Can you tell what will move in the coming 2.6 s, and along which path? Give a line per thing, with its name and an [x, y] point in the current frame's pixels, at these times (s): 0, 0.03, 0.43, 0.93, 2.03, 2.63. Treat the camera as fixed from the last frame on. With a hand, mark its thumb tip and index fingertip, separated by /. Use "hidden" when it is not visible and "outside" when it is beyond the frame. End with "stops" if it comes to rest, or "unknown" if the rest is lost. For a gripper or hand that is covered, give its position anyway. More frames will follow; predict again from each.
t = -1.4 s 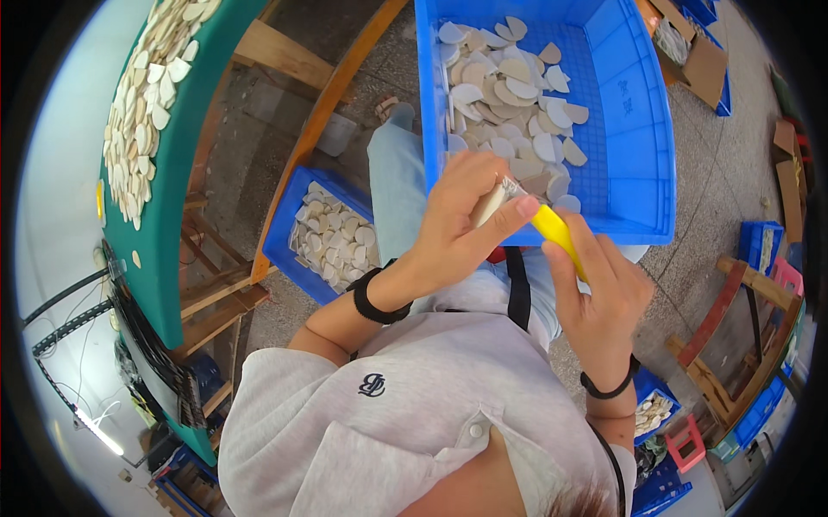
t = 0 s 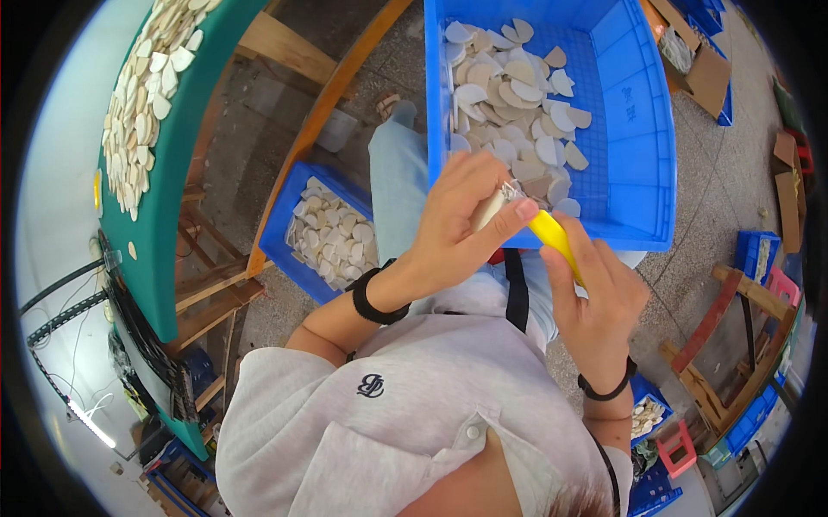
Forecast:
yellow-handled trimming tool: [550, 233] [549, 230] [584, 217] [555, 231] [565, 225] [546, 232]
small stack of white half-round pieces: [492, 207] [491, 204] [475, 200] [503, 190] [495, 197] [501, 191]
left hand: [531, 210]/[504, 205] [531, 208]/[503, 204] [479, 149]/[484, 200] [516, 176]/[518, 206] [484, 148]/[512, 199] [528, 200]/[517, 198]
right hand: [543, 254]/[563, 217] [542, 252]/[562, 216] [579, 234]/[588, 212] [553, 248]/[567, 215] [564, 243]/[575, 214] [542, 253]/[561, 214]

